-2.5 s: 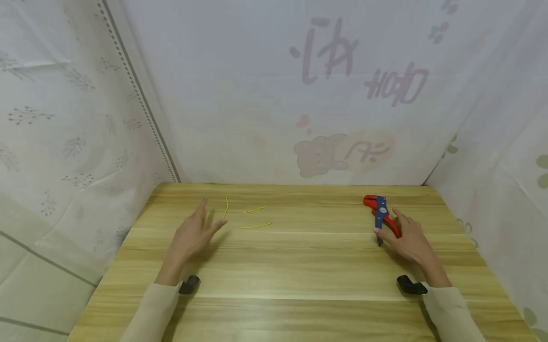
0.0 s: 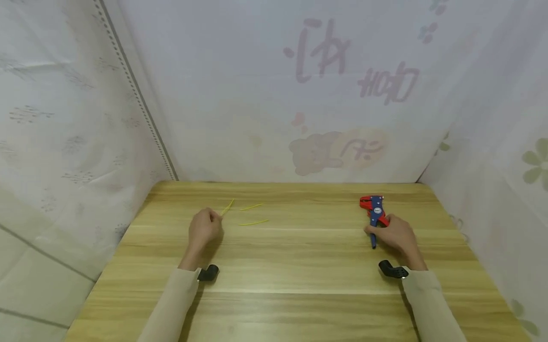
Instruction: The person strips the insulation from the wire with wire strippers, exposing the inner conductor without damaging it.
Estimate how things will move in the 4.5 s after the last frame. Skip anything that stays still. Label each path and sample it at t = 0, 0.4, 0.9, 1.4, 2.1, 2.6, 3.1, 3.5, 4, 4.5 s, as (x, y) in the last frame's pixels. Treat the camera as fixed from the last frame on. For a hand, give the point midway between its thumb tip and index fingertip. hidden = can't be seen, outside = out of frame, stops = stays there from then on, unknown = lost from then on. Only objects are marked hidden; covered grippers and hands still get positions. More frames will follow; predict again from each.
red and blue wire stripper: (377, 213) (374, 215) (374, 214) (375, 215) (368, 212) (363, 213) (361, 214) (354, 215) (345, 216) (339, 219)
short yellow wire: (222, 214) (220, 214) (222, 212) (227, 211) (234, 214) (245, 211) (257, 213) (262, 211) (270, 209) (277, 210)
left hand: (210, 220) (211, 217) (213, 217) (218, 218) (227, 220) (238, 219) (249, 219) (255, 216) (261, 215) (268, 216)
right hand: (372, 230) (369, 232) (361, 230) (358, 228) (360, 215) (351, 220) (345, 228) (338, 230) (330, 232) (322, 237)

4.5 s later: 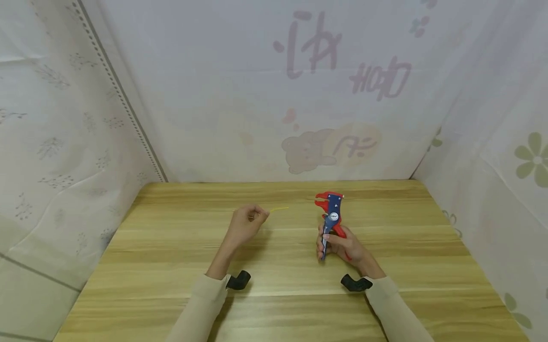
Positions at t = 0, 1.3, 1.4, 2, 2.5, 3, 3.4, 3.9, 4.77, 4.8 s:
red and blue wire stripper: (333, 219) (320, 228) stops
short yellow wire: (271, 211) (281, 214) (281, 214) (283, 215) stops
left hand: (261, 217) (270, 222) (270, 222) (273, 222) (273, 223) (274, 223) (275, 223) stops
right hand: (317, 237) (307, 250) (307, 250) (308, 250) (308, 252) (308, 251) (309, 251) (309, 248) stops

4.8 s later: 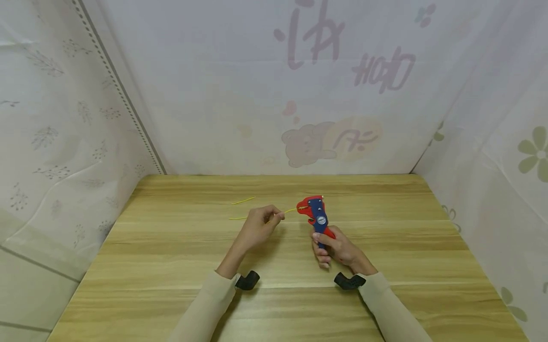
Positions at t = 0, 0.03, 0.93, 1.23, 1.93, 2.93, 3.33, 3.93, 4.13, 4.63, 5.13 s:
red and blue wire stripper: (320, 221) (320, 221) (320, 223) (320, 223) (321, 221) (327, 216) (332, 214) stops
short yellow wire: (285, 212) (285, 212) (284, 210) (283, 210) (282, 213) (265, 210) (258, 211) (243, 207) (240, 204) (227, 205) (218, 205)
left hand: (278, 218) (278, 218) (276, 216) (276, 215) (277, 216) (259, 216) (253, 215) (237, 212) (234, 210) (220, 208) (211, 207)
right hand: (311, 242) (311, 242) (309, 244) (309, 244) (311, 241) (313, 233) (318, 230) stops

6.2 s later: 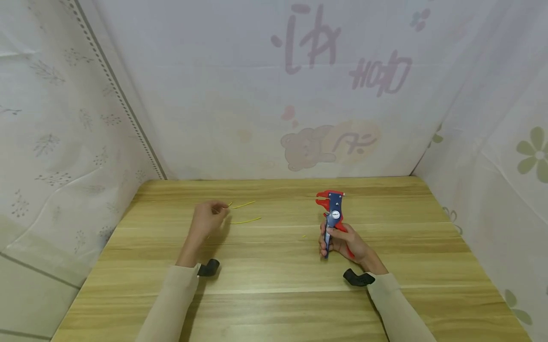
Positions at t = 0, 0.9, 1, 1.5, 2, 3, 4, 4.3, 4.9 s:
red and blue wire stripper: (334, 217) (334, 216) (334, 216) (333, 216) (334, 217) (328, 220) (315, 227) (314, 228) (310, 230)
short yellow wire: (229, 205) (223, 213) (222, 214) (218, 219) stops
short yellow wire: (245, 221) (245, 221) (245, 221) (247, 224) (249, 223) (260, 217) (269, 215) stops
left hand: (221, 210) (240, 223) (239, 224) (236, 226) (242, 225) (256, 219) (262, 218) stops
right hand: (319, 232) (319, 232) (319, 232) (319, 232) (319, 233) (314, 237) (303, 245) (301, 246) (297, 248)

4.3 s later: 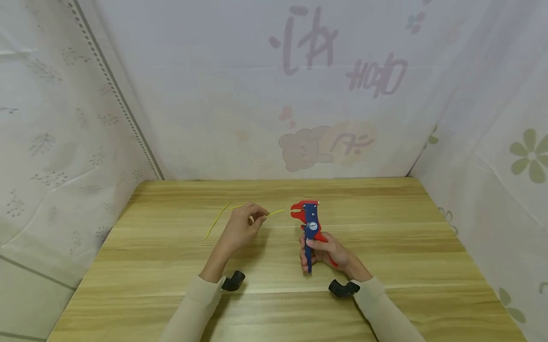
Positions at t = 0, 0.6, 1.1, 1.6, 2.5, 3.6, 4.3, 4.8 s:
short yellow wire: (268, 215) (271, 216) (272, 218) (274, 218) (275, 218) (266, 219) (255, 219) (247, 219)
left hand: (261, 219) (263, 220) (265, 221) (265, 222) (268, 222) (260, 223) (248, 222) (239, 223)

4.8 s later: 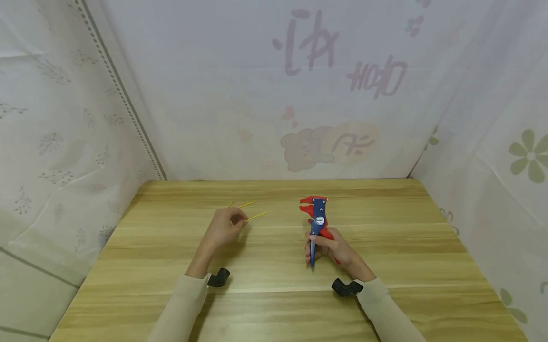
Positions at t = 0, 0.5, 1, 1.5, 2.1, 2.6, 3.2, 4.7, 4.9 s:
red and blue wire stripper: (319, 222) (325, 221) (332, 218) (340, 216) (344, 216) (344, 216) (343, 216) stops
short yellow wire: (248, 219) (241, 221) (237, 223) (236, 225) (237, 228) (244, 227) stops
left hand: (240, 223) (233, 225) (227, 227) (226, 228) (225, 230) (231, 224) (237, 211) (240, 213) (242, 214)
right hand: (304, 241) (309, 238) (317, 233) (325, 231) (329, 230) (329, 230) (327, 230) stops

